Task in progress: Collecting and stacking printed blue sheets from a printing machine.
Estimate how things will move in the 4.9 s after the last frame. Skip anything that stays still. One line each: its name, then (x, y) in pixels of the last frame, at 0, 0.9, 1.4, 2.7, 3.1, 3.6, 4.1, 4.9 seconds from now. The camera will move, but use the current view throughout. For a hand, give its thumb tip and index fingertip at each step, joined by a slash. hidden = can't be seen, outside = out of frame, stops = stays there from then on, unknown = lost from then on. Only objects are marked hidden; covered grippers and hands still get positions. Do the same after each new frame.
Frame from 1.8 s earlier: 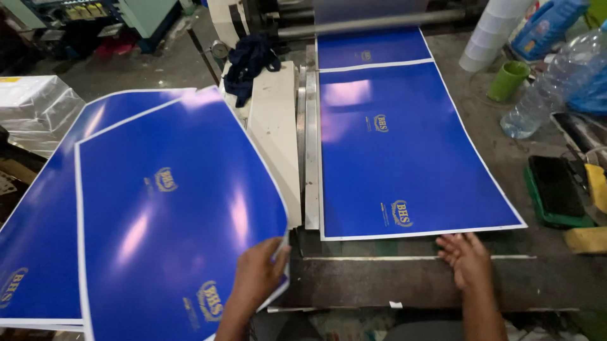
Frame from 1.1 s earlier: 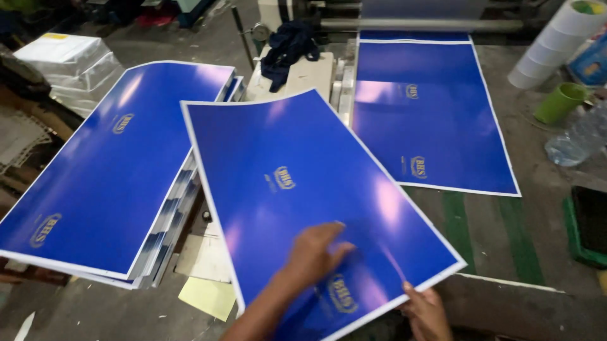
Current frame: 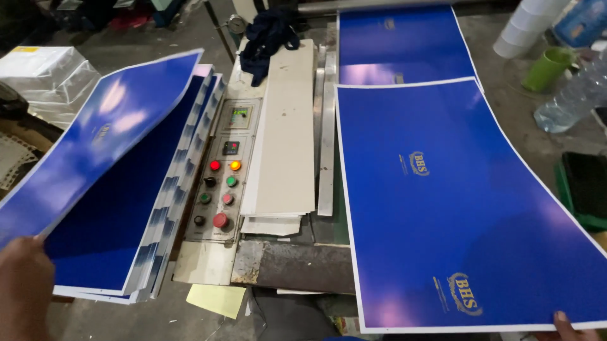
blue printed sheet: (446, 194) (436, 143) (396, 46) (396, 46) (396, 46) (396, 46) (396, 46) hidden
blue printed sheet: (95, 142) (195, 201) (273, 204) (447, 191) (448, 191) (432, 154) (402, 54) (402, 54)
blue printed sheet: (119, 218) (119, 218) (119, 218) (107, 168) (134, 182) (189, 207) (270, 206) (402, 188)
left hand: (110, 253)/(103, 259) (300, 236)/(294, 234) (391, 240)/(385, 230) (100, 262)/(95, 271) (205, 233)/(197, 244) (301, 241)/(296, 240) (388, 240)/(382, 235) (159, 254)/(134, 255)
right hand: (552, 307)/(563, 284) (493, 234)/(494, 231) (377, 289)/(376, 267) (595, 294)/(594, 274) (545, 309)/(549, 297) (492, 245)/(490, 241) (385, 286)/(384, 263) (512, 270)/(511, 256)

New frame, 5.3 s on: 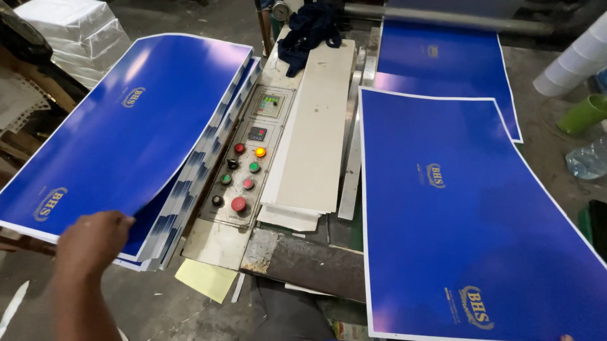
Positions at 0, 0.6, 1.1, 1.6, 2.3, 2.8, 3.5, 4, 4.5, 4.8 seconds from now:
blue printed sheet: (434, 205) (478, 219) (471, 180) (476, 26) stops
blue printed sheet: (128, 133) (245, 164) (304, 195) (319, 185) (357, 191) (445, 184) (494, 191) (486, 165) (475, 44) (475, 44)
blue printed sheet: (147, 223) (147, 223) (147, 223) (147, 223) (147, 223) (147, 223) (165, 142) (213, 152) (239, 158) (290, 174)
left hand: (136, 224)/(131, 232) (239, 208)/(233, 214) (318, 225)/(313, 223) (366, 241)/(361, 230) (264, 203)/(264, 191) (148, 245)/(131, 250) (212, 199)/(209, 199) (280, 206)/(277, 202) (323, 211)/(318, 202) (389, 218)/(386, 209)

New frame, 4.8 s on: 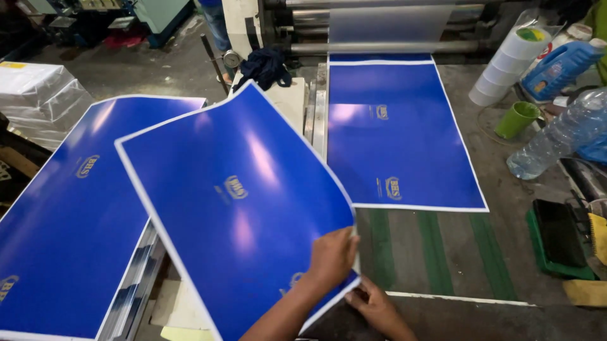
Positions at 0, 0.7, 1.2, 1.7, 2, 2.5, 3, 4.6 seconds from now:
blue printed sheet: (247, 213) (348, 201) (420, 201) (426, 187) (423, 176) (389, 128) stops
blue printed sheet: (81, 213) (81, 213) (109, 187) (158, 185) (200, 193) (220, 203) (266, 209) (430, 212)
blue printed sheet: hidden hidden hidden (75, 211) (75, 211) (75, 211) (75, 211) (85, 174)
left hand: (356, 239)/(352, 230) (151, 262)/(137, 256) (99, 298)/(89, 300) (176, 251)/(169, 258) (253, 241)/(247, 238) (307, 239)/(304, 231) (354, 245)/(354, 236) (90, 273)/(82, 280)
right hand: (351, 293)/(351, 277) (448, 279)/(449, 272) (529, 309)/(533, 298) (501, 311)/(504, 300) (465, 281)/(467, 274) (433, 252)/(435, 243) (349, 322)/(348, 280) (546, 333)/(549, 317)

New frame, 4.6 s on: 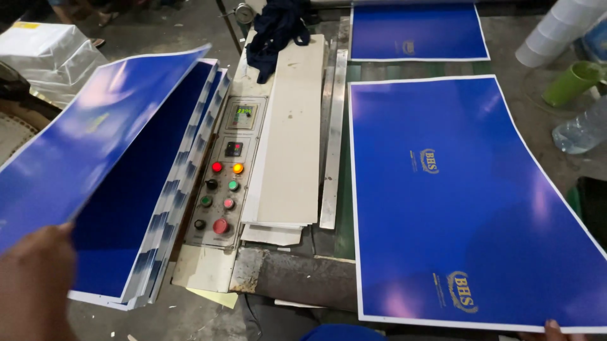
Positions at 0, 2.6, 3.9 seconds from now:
blue printed sheet: (455, 194) (414, 46) hidden
blue printed sheet: (95, 142) hidden (407, 21)
blue printed sheet: (128, 204) (95, 148) (186, 194)
left hand: (108, 240)/(101, 246) (88, 257)/(88, 260) (301, 237)/(296, 223)

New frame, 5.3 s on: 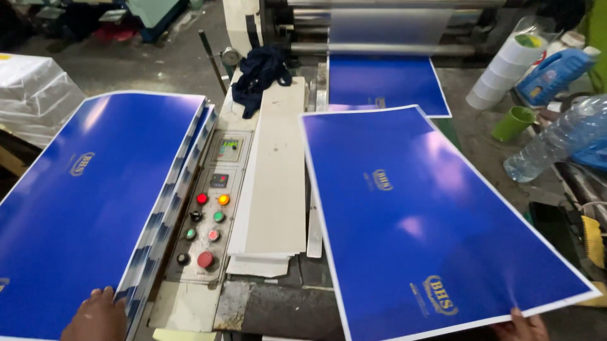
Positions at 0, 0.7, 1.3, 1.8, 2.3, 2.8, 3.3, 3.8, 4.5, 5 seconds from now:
blue printed sheet: (417, 213) (406, 171) (397, 129) (397, 129) (397, 129) (397, 129) (397, 129) (397, 129) hidden hidden
blue printed sheet: (90, 204) (102, 207) (64, 212) (226, 245) (343, 217) (426, 218) (414, 188) (402, 91) stops
blue printed sheet: hidden hidden (60, 203) (60, 203) (60, 203) (60, 203) hidden hidden (236, 242) (345, 222)
left hand: (122, 298)/(105, 292) (84, 293)/(71, 303) (129, 267)/(133, 267) (339, 285)/(330, 267) (135, 289)/(98, 284) (85, 321)/(61, 337) unknown
right hand: (512, 309)/(514, 292) (457, 251)/(458, 243) (385, 254)/(386, 244) (323, 307)/(321, 293) (434, 292)/(430, 285) (499, 318)/(504, 302) (460, 270)/(461, 263) (429, 253)/(431, 244) (341, 305)/(335, 303) (431, 294)/(427, 288)

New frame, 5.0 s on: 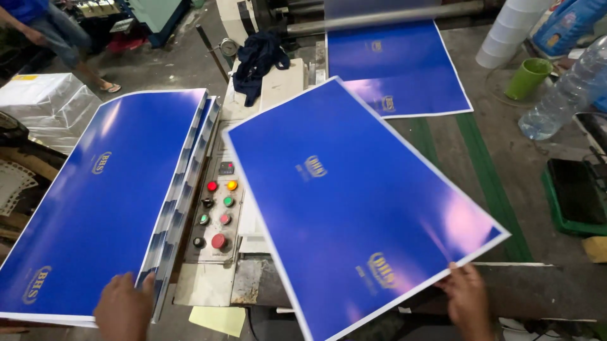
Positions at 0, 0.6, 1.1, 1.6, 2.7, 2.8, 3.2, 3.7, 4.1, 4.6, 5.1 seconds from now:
blue printed sheet: (346, 199) (436, 196) (406, 166) (366, 70) (366, 70) (366, 70) (366, 70) (366, 70) (366, 70) (366, 70) hidden
blue printed sheet: (104, 199) (103, 198) (88, 199) (66, 200) (338, 209) (358, 198) (420, 188) (428, 189) (415, 144) (400, 107) (400, 107)
blue printed sheet: hidden hidden (96, 205) (96, 205) (96, 205) (96, 205) (96, 205) (94, 191) (135, 213) (215, 218) (280, 221)
left hand: (155, 276)/(133, 280) (116, 303)/(111, 309) unknown
right hand: (450, 266)/(446, 260) (562, 301)/(565, 289) (488, 249)/(486, 248) (453, 222)/(457, 215) (448, 265)/(443, 253) (469, 264)/(463, 252) (537, 273)/(534, 261) (525, 288)/(522, 281) (478, 213)/(477, 209) (395, 252)/(393, 240) (397, 273)/(391, 266)

